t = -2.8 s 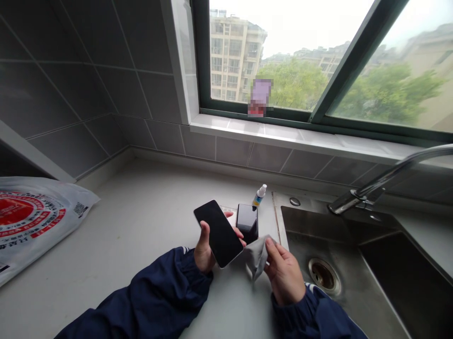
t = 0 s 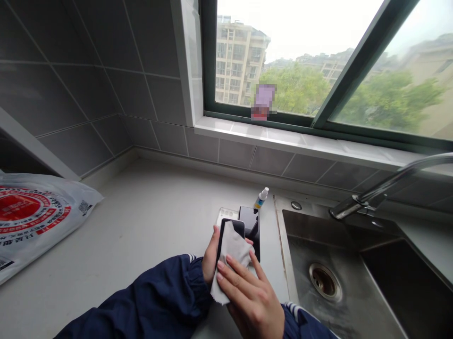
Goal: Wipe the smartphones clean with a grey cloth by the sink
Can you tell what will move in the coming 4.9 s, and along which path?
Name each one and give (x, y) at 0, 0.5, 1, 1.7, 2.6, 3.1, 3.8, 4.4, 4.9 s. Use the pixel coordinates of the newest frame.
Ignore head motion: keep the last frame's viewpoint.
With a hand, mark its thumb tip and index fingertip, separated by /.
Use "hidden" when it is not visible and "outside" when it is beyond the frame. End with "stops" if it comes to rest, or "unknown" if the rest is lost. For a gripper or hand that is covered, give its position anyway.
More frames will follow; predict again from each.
smartphone with light-coloured edges: (231, 254) (234, 257) (236, 275) (226, 248) (238, 265) (236, 271) (224, 237) (221, 219) (225, 226)
grey cloth: (232, 257) (236, 252) (246, 250) (232, 258) (250, 243) (248, 250) (233, 258) (232, 277) (230, 276)
left hand: (216, 224)/(250, 243) (220, 229)/(252, 247) (232, 243)/(253, 241) (211, 222)/(242, 232) (232, 236)/(259, 239) (232, 237)/(260, 246) (212, 214)/(239, 223) (217, 213)/(227, 215) (224, 217)/(222, 210)
right hand: (232, 296)/(217, 278) (229, 299)/(218, 271) (236, 278)/(236, 246) (230, 301)/(217, 281) (249, 266)/(251, 239) (232, 292)/(231, 255) (238, 292)/(226, 286) stops

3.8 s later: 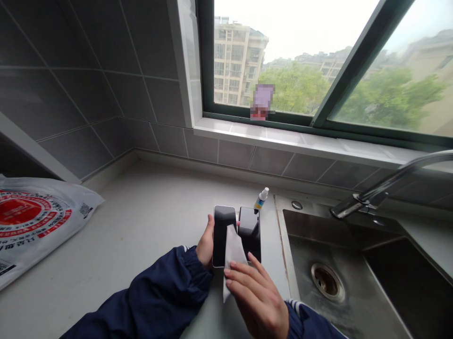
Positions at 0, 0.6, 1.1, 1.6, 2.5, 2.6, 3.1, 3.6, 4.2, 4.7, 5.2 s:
smartphone with light-coloured edges: (225, 237) (222, 220) (225, 226) (227, 228) (224, 221) (224, 219) (226, 224) stops
grey cloth: (234, 259) (233, 278) (231, 277) (231, 278) (230, 278) (231, 278) (231, 277) (230, 277) (234, 288) (259, 276) (258, 278)
left hand: (212, 215)/(239, 223) (217, 213)/(228, 216) (225, 218)/(223, 211) (226, 226)/(220, 209) (218, 217)/(220, 211) (218, 217)/(219, 211) (220, 222)/(220, 208) (225, 223)/(218, 205) (230, 252)/(227, 217) (229, 256)/(226, 218) (240, 262)/(237, 238)
right hand: (240, 293)/(227, 287) (240, 295)/(228, 288) (240, 294)/(227, 286) (240, 292)/(228, 285) (238, 295)/(227, 286) (237, 296)/(226, 287) (238, 295)/(227, 286) (239, 294)/(226, 286) (243, 285)/(232, 275) (260, 248)/(263, 237) (257, 248)/(259, 235)

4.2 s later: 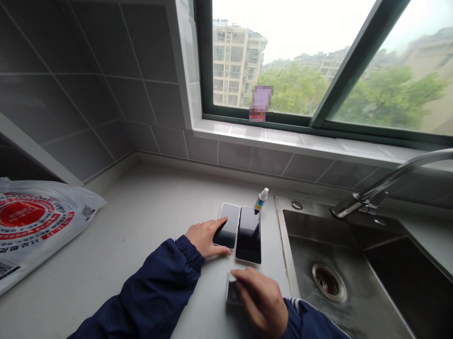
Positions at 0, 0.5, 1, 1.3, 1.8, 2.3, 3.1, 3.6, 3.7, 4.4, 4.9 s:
larger black smartphone: (248, 234) (248, 234) (248, 234) (248, 235) (249, 237) (251, 233) (242, 244) (246, 247) (248, 249) (244, 246) (243, 249)
grey cloth: (234, 288) (260, 277) (259, 278) (260, 280) (260, 280) (261, 277) (258, 294) (256, 285) (257, 280) (251, 273) (245, 257)
left hand: (231, 252)/(227, 218) (230, 257)/(227, 219) (241, 263)/(238, 239) (239, 264)/(238, 241) (242, 261)/(238, 241) (233, 236)/(237, 231) (230, 233)/(254, 244) (234, 237)/(258, 252) (239, 243)/(258, 254) (251, 264)/(249, 247) (237, 242)/(248, 241)
right hand: (243, 285)/(233, 275) (260, 249)/(264, 237) (257, 248)/(259, 235) (257, 247)/(255, 241) (256, 248)/(254, 243) (260, 246)/(260, 249) (253, 256)/(251, 258) (254, 256)/(260, 252) (258, 252)/(264, 252) (258, 258)/(253, 251) (251, 266)/(245, 246)

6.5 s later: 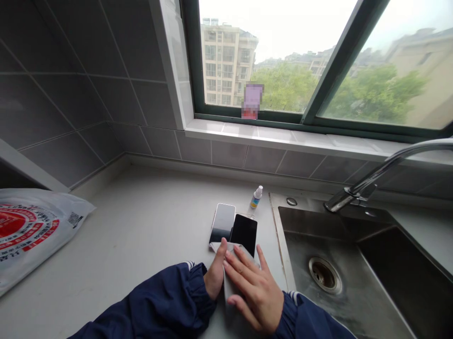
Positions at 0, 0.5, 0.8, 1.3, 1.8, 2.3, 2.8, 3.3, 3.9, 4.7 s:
grey cloth: (234, 268) (242, 278) (251, 249) (250, 261) (251, 256) (244, 272) (239, 273) (244, 270) (243, 269) (247, 262)
left hand: (227, 238)/(250, 252) (225, 238)/(251, 248) (226, 238)/(257, 250) (228, 241)/(258, 254) (229, 240)/(262, 261) (226, 238)/(249, 247) (227, 237)/(251, 246) (228, 238)/(254, 247) (229, 239)/(254, 247) (230, 240)/(256, 251)
right hand: (230, 297)/(224, 264) (247, 303)/(236, 274) (253, 267)/(248, 240) (255, 278)/(247, 254) (257, 272)/(249, 250) (249, 291)/(240, 267) (246, 303)/(235, 277) (250, 297)/(241, 271) (250, 298)/(239, 273) (255, 292)/(244, 277)

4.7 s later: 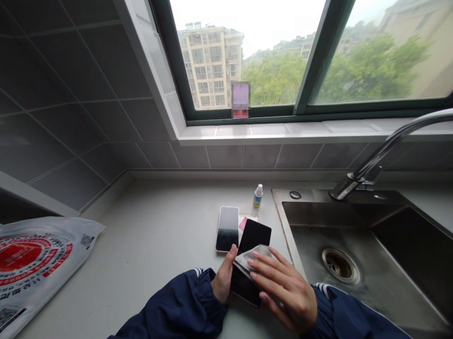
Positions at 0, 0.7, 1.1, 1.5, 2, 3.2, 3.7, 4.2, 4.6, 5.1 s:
larger black smartphone: (251, 261) (254, 264) (255, 268) (253, 261) (257, 268) (262, 273) (251, 264) (249, 260) (253, 260) (255, 264)
grey cloth: (253, 263) (257, 255) (264, 245) (253, 273) (260, 255) (273, 243) (266, 240) (256, 268) (253, 275) (256, 262)
left hand: (235, 243)/(262, 251) (240, 250)/(258, 248) (242, 252)/(263, 251) (232, 241)/(262, 251) (238, 249)/(263, 250) (247, 260)/(268, 255) (232, 247)/(258, 244) (230, 242)/(255, 243) (230, 243)/(261, 245) (230, 252)/(262, 253)
right hand: (265, 292)/(251, 279) (259, 294)/(249, 261) (264, 279)/(256, 249) (249, 326)/(236, 287) (253, 291)/(247, 256) (267, 268)/(261, 241) (268, 268)/(262, 241) (259, 311)/(245, 285) (249, 332)/(236, 292) (248, 316)/(240, 273)

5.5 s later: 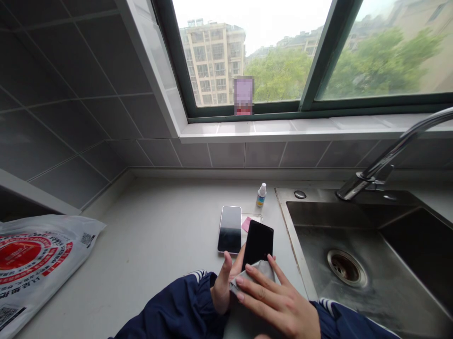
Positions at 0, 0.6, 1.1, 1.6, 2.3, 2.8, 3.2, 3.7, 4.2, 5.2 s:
larger black smartphone: (256, 263) (252, 259) (258, 272) (256, 268) (248, 255) (252, 263) (259, 273) (262, 276) (262, 273) (261, 276)
grey cloth: (253, 278) (264, 273) (274, 241) (260, 262) (259, 283) (260, 259) (272, 241) (278, 238) (264, 258) (275, 239)
left hand: (227, 248)/(259, 240) (223, 242)/(253, 234) (232, 249)/(262, 241) (235, 248)/(259, 242) (227, 246)/(255, 240) (233, 249)/(252, 236) (241, 254)/(265, 243) (249, 256)/(272, 251) (251, 263)/(273, 255) (251, 257)/(273, 249)
right hand: outside/(238, 295) (271, 308)/(255, 293) (274, 275)/(268, 243) (260, 323)/(248, 274) (264, 314)/(256, 308) (268, 296)/(256, 266) (271, 277)/(269, 243) (271, 272)/(271, 239) (260, 316)/(251, 268) (270, 277)/(268, 243)

